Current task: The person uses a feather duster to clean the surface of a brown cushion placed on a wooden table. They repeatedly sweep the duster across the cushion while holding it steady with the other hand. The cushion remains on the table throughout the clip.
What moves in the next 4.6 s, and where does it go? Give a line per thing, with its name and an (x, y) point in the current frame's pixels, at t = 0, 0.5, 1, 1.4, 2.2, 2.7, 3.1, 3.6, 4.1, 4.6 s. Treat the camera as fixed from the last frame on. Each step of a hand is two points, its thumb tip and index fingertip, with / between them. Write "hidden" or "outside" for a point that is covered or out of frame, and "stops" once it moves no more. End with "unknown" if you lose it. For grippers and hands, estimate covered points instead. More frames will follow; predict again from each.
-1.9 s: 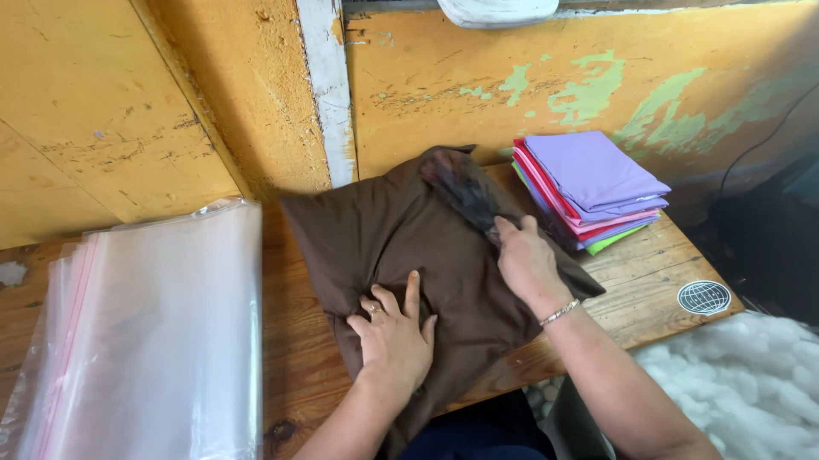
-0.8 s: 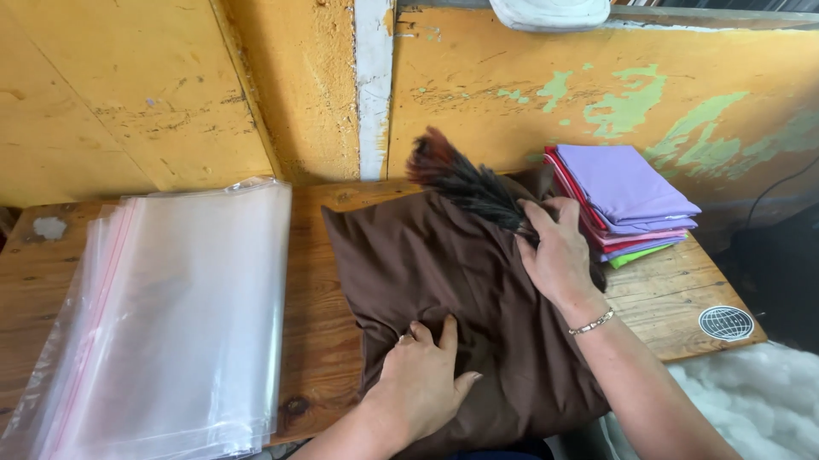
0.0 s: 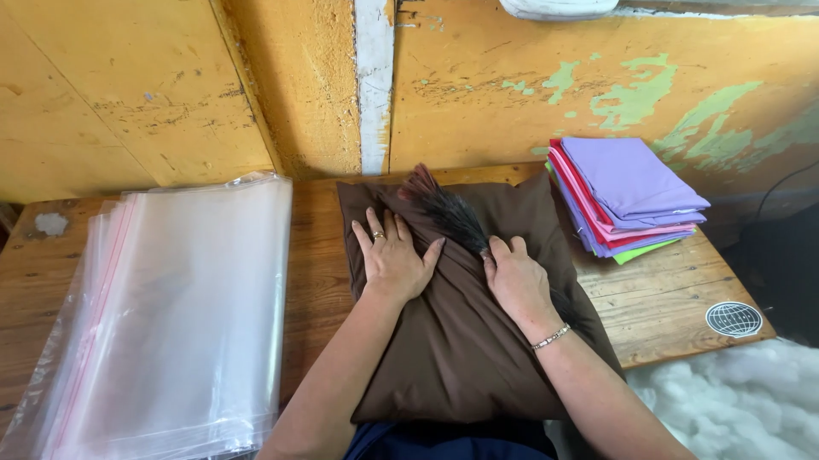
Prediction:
brown cushion: (467, 304) (462, 307) (463, 309) (461, 303) (443, 298) (439, 299) (428, 294) stops
dark feather duster: (476, 243) (480, 238) (540, 229) (456, 266) (458, 152) (529, 229) (479, 248) (411, 310) (472, 263) (535, 255)
left hand: (443, 242)/(397, 219) (438, 258)/(401, 220) (431, 266)/(413, 235) (416, 267)/(383, 254) (418, 284)/(398, 286) (418, 272)/(398, 241) (411, 269)/(383, 241) (407, 277)/(379, 238) (409, 264)/(380, 234) (410, 266)/(382, 238)
right hand: (485, 260)/(492, 243) (489, 255)/(495, 240) (551, 243)/(547, 227) (492, 292)/(470, 266) (474, 182)/(482, 166) (545, 239)/(539, 224) (502, 268)/(493, 257) (444, 339)/(420, 307) (474, 277)/(480, 246) (535, 257)/(539, 231)

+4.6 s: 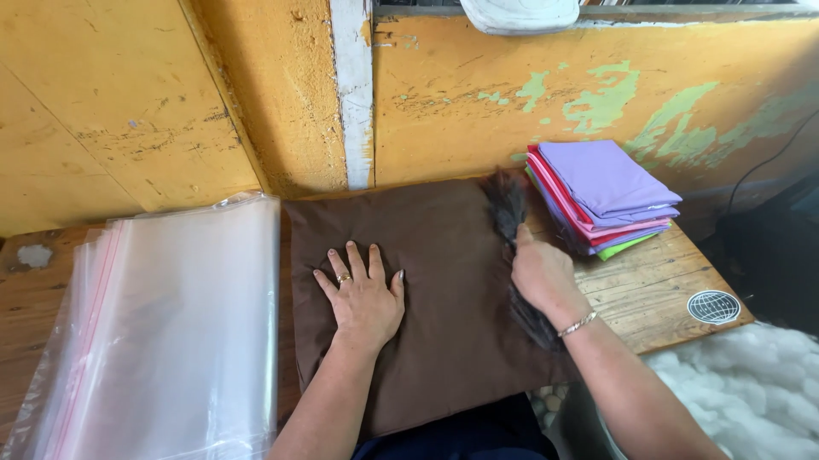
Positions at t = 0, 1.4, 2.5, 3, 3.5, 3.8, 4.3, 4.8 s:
brown cushion: (420, 296) (418, 300) (420, 298) (427, 173) (449, 264) (455, 262) (415, 273) (430, 272)
dark feather duster: (521, 256) (437, 287) (524, 254) (585, 143) (634, 207) (501, 268) (513, 248) (467, 267)
left hand: (400, 275)/(371, 250) (399, 279)/(372, 252) (379, 265)/(315, 246) (335, 211)/(339, 200) (335, 283)/(348, 272) (453, 303)/(441, 263) (423, 325)/(408, 290) (418, 331)/(405, 295)
right hand: (521, 257)/(523, 232) (455, 303)/(444, 265) (521, 241)/(533, 228) (565, 170)/(572, 145) (631, 226)/(634, 222) (498, 261)/(503, 218) (518, 223)/(520, 211) (475, 256)/(469, 236)

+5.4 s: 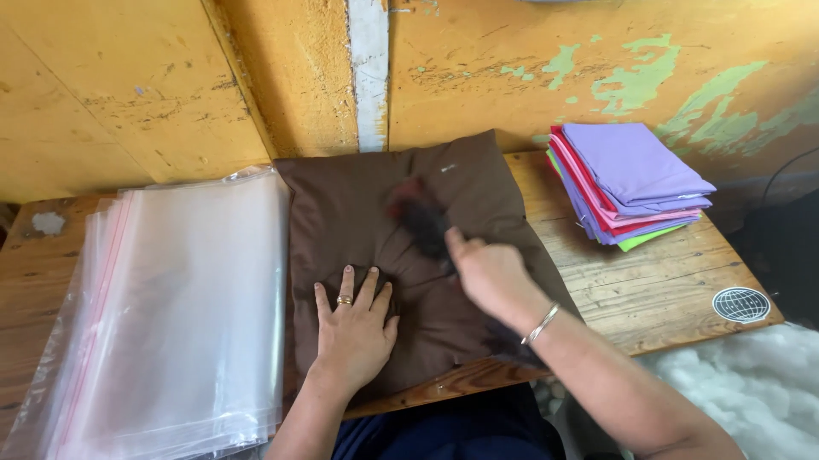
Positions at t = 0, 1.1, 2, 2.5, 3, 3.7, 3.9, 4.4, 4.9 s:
brown cushion: (416, 262) (434, 263) (417, 265) (410, 261) (407, 262) (410, 263) (418, 266) (415, 269) (419, 280)
dark feather duster: (458, 266) (407, 231) (467, 275) (434, 290) (522, 236) (507, 230) (380, 295) (507, 227) (553, 290)
left hand: (395, 317)/(387, 285) (444, 299)/(442, 268) (445, 280)/(419, 237) (439, 294)/(420, 254) (446, 277)/(420, 236) (448, 278)/(422, 238) (443, 280)/(423, 255) (457, 285)/(429, 240) (395, 279)/(394, 224)
right hand: (469, 266)/(454, 232) (407, 226)/(398, 205) (482, 274)/(468, 247) (442, 289)/(428, 255) (520, 219)/(521, 194) (499, 216)/(500, 186) (381, 285)/(362, 261) (499, 215)/(510, 197) (552, 275)/(559, 265)

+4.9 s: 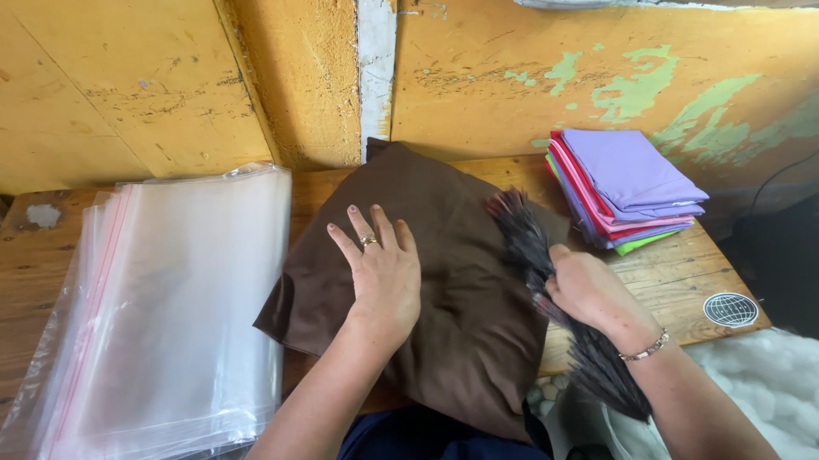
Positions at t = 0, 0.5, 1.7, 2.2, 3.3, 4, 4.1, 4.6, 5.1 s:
brown cushion: (422, 281) (429, 266) (425, 273) (426, 270) (422, 272) (427, 266) (428, 264) (435, 268) (432, 274)
dark feather duster: (553, 294) (552, 256) (459, 224) (533, 227) (444, 299) (466, 243) (469, 251) (551, 223) (556, 216)
left hand: (397, 279)/(398, 224) (450, 311)/(466, 256) (471, 299)/(435, 252) (464, 297)/(434, 253) (426, 306)/(387, 265) (358, 219)/(361, 223) (355, 219)/(359, 222) (398, 262)/(368, 235) (413, 286)/(366, 252)
right hand: (552, 278)/(558, 269) (548, 242)/(551, 213) (459, 217)/(455, 198) (535, 210)/(536, 208) (448, 293)/(442, 270) (484, 245)/(466, 228) (484, 253)/(468, 233) (560, 223)/(560, 199) (506, 246)/(528, 236)

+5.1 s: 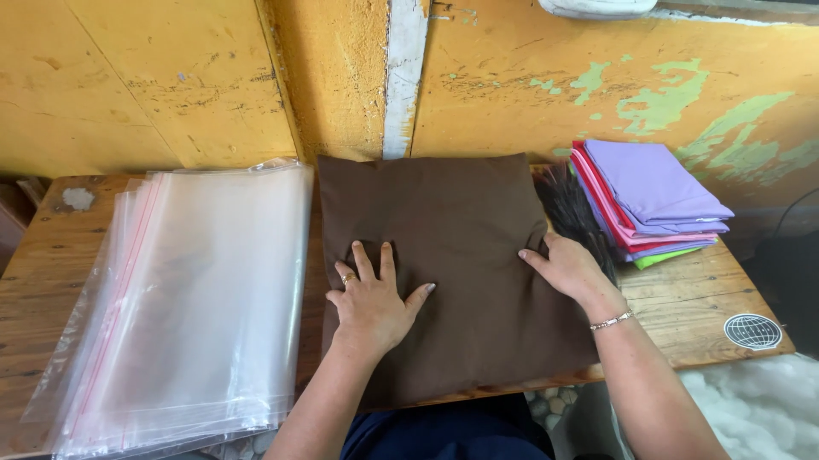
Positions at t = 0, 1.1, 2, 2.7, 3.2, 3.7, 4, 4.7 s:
dark feather duster: (576, 224) (574, 219) (541, 207) (547, 198) (526, 210) (500, 217) (516, 201) (528, 225)
left hand: (429, 285)/(384, 249) (447, 284)/(427, 248) (448, 286)/(429, 250) (450, 286)/(429, 249) (451, 282)/(430, 248) (450, 280)/(428, 245) (466, 301)/(432, 247) (451, 273)/(402, 233)
right hand: (523, 251)/(546, 242) (577, 233)/(602, 230) (555, 218)/(551, 212) (554, 200)/(552, 191) (541, 215)/(541, 212) (519, 225)/(515, 223) (519, 217)/(534, 191) (543, 242)/(551, 244)

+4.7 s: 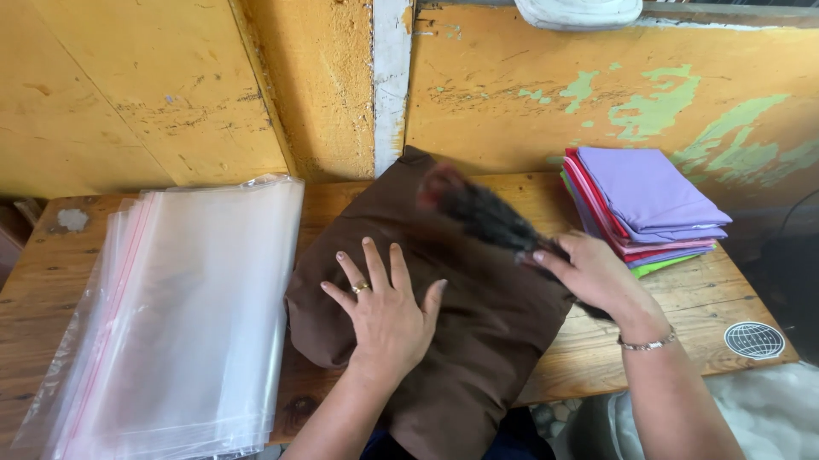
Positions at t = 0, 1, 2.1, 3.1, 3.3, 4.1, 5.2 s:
brown cushion: (429, 300) (433, 270) (459, 297) (446, 289) (428, 293) (423, 247) (428, 285)
dark feather duster: (518, 240) (452, 279) (466, 250) (549, 224) (492, 236) (445, 168) (418, 266)
left hand: (441, 290)/(392, 250) (462, 340)/(408, 290) (428, 272)/(398, 235) (407, 278)/(360, 259) (405, 280)/(359, 262) (419, 291)/(411, 298) (424, 293)/(389, 285)
right hand: (535, 257)/(544, 258) (477, 289)/(457, 271) (498, 269)/(480, 244) (571, 237)/(559, 223) (514, 258)/(504, 234) (488, 185)/(479, 147) (458, 282)/(429, 254)

